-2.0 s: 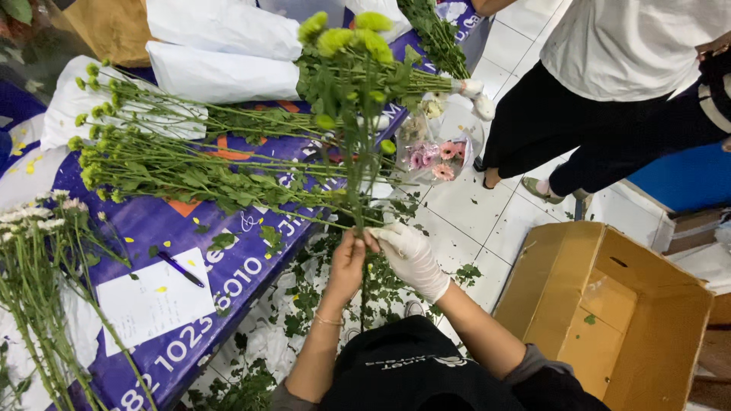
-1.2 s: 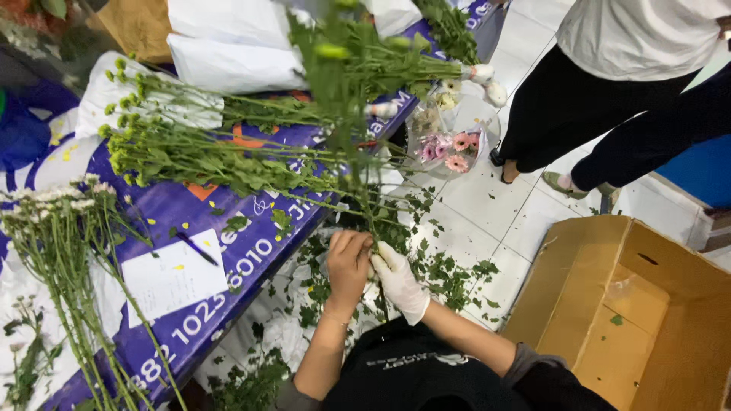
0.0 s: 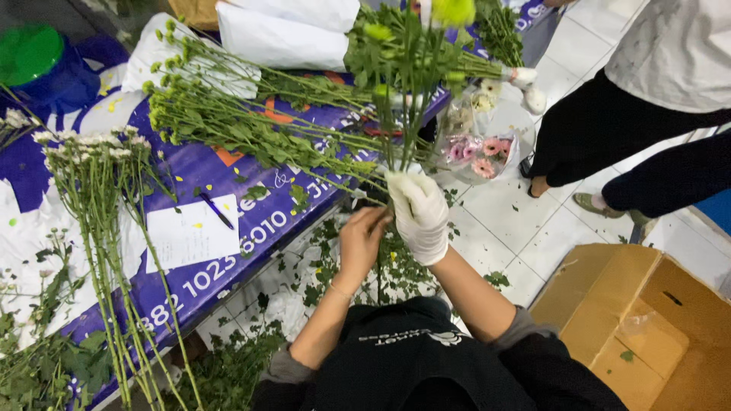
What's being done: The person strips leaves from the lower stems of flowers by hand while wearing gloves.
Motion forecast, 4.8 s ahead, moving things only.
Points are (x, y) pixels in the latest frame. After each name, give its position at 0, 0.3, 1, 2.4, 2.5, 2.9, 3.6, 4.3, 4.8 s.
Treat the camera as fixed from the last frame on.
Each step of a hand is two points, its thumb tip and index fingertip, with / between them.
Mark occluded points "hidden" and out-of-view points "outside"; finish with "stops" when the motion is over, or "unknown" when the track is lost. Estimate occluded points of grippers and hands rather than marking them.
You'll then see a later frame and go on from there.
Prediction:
green chrysanthemum stem: (400, 166) (397, 170) (273, 174) (269, 188) (267, 188) (193, 226) (326, 105) (299, 103) (299, 103)
green chrysanthemum stem: hidden hidden hidden hidden hidden hidden hidden (266, 139) (247, 144)
left hand: (390, 222)/(388, 216) (384, 229)/(386, 221) (282, 179)/(290, 171) (270, 206)/(286, 192) (268, 207)/(284, 192) (174, 230)/(182, 218) (277, 287)/(272, 276) (284, 324)/(281, 310) (233, 270)/(235, 255)
right hand: (388, 188)/(390, 180) (392, 200)/(399, 194) (365, 236)/(354, 222) (344, 253)/(342, 256) (343, 248)/(351, 251) (384, 248)/(384, 239) (387, 131)/(384, 121) (331, 153)/(335, 151) (325, 170)/(329, 167)

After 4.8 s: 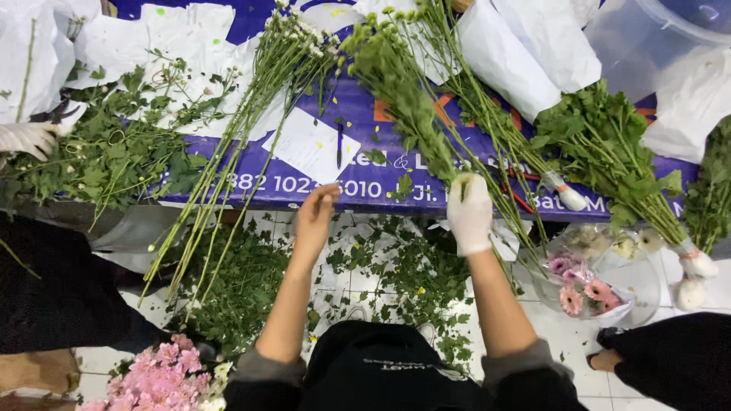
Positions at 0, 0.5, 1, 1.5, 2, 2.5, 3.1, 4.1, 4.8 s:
green chrysanthemum stem: (417, 114) (425, 121) (430, 142) (418, 144) (423, 146) (444, 186) (453, 205) (459, 235) (471, 244)
left hand: (329, 198)/(339, 188) (338, 204)/(350, 198) (355, 143)/(357, 136) (350, 46)/(373, 45) (335, 34)/(341, 22) (441, 203)/(442, 200) (447, 217)/(452, 212) (455, 255)/(463, 251) (456, 256)/(460, 256)
right hand: (456, 183)/(460, 184) (463, 178)/(466, 180) (478, 203)/(479, 206) (467, 264)/(458, 265) (465, 284)/(459, 287) (455, 289)/(472, 267) (471, 261)/(475, 243) (479, 255)/(480, 249) (502, 249)/(507, 237)

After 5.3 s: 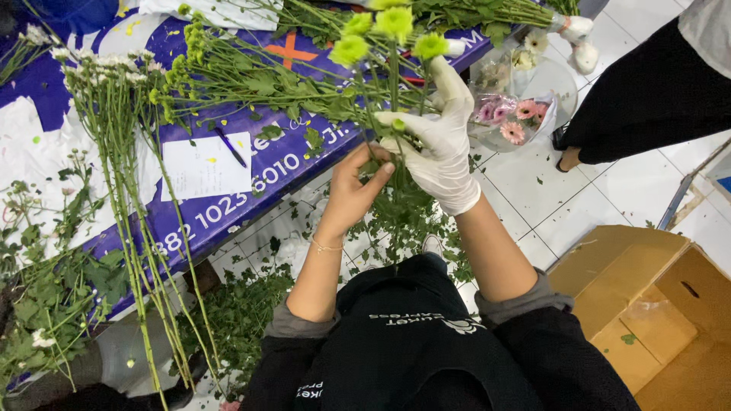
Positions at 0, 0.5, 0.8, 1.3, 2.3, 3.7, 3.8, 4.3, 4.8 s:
green chrysanthemum stem: (394, 148) (376, 139) (343, 141) (317, 142) (182, 182) (326, 21) (326, 21) (326, 21) hidden
green chrysanthemum stem: hidden hidden hidden hidden hidden (284, 68) (289, 69) (229, 80) (311, 14)
left hand: (392, 170)/(392, 166) (368, 151)/(370, 146) (353, 151)/(345, 149) (313, 148)/(311, 142) (137, 185)/(127, 175) (254, 139)/(251, 127) (253, 141)/(250, 128) (221, 80)/(216, 62) (236, 131)/(239, 114)
right hand: (384, 134)/(384, 121) (404, 136)/(417, 104) (372, 175)/(371, 165) (388, 171)/(396, 153) (373, 225)/(377, 216) (328, 98)/(326, 88) (326, 95)/(325, 90) (340, 97)/(339, 97) (372, 61)/(370, 68)

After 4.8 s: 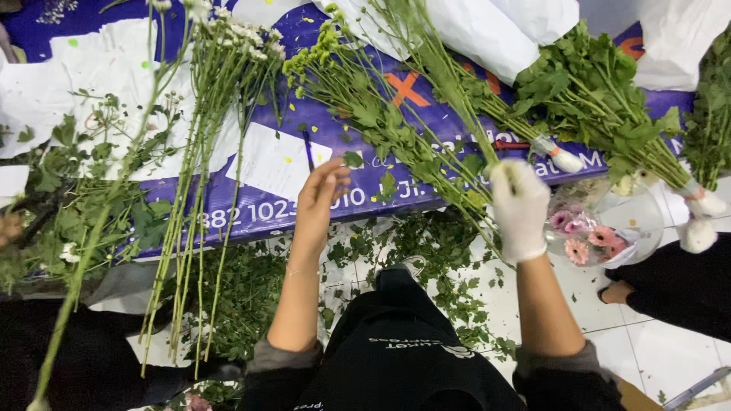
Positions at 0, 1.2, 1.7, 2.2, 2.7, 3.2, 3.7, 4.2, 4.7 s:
green chrysanthemum stem: (463, 108) (446, 90) (446, 90) (447, 104) (468, 69) (452, 108) stops
bunch of leafy green chrysanthemums: (388, 131) (388, 131) (368, 137) (358, 145) (341, 155) (339, 152) (337, 151) (349, 144) (349, 136)
green chrysanthemum stem: hidden hidden hidden hidden hidden hidden hidden (376, 153) (402, 103)
left hand: (335, 182)/(344, 165) (388, 166)/(374, 160) (399, 141)/(362, 154) (376, 144)/(341, 159) (342, 157)/(346, 158) (340, 156)/(352, 157) (354, 144)/(338, 150) (364, 149)/(335, 151) (356, 146)/(329, 146)
right hand: (495, 172)/(490, 177) (414, 156)/(417, 148) (420, 155)/(413, 149) (453, 134)/(447, 131) (465, 84)/(477, 62) (408, 152)/(391, 125) (421, 135)/(417, 112) (371, 165)/(374, 153) (406, 129)/(401, 122)

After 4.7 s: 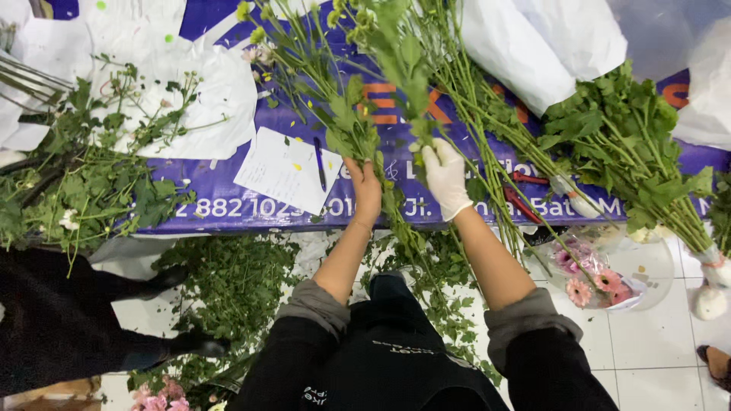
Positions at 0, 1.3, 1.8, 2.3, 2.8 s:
bunch of leafy green chrysanthemums: (363, 143) (389, 168) stops
green chrysanthemum stem: (423, 120) (386, 208) (363, 266) (422, 283) (577, 361)
left hand: (367, 158)/(340, 153) (372, 232)/(385, 218) (370, 289)/(371, 300) (420, 313)/(408, 326) (543, 383)/(540, 380)
right hand: (423, 148)/(419, 139) (405, 278)/(405, 279) (352, 307)/(374, 257) (419, 333)/(424, 305) outside/(566, 402)

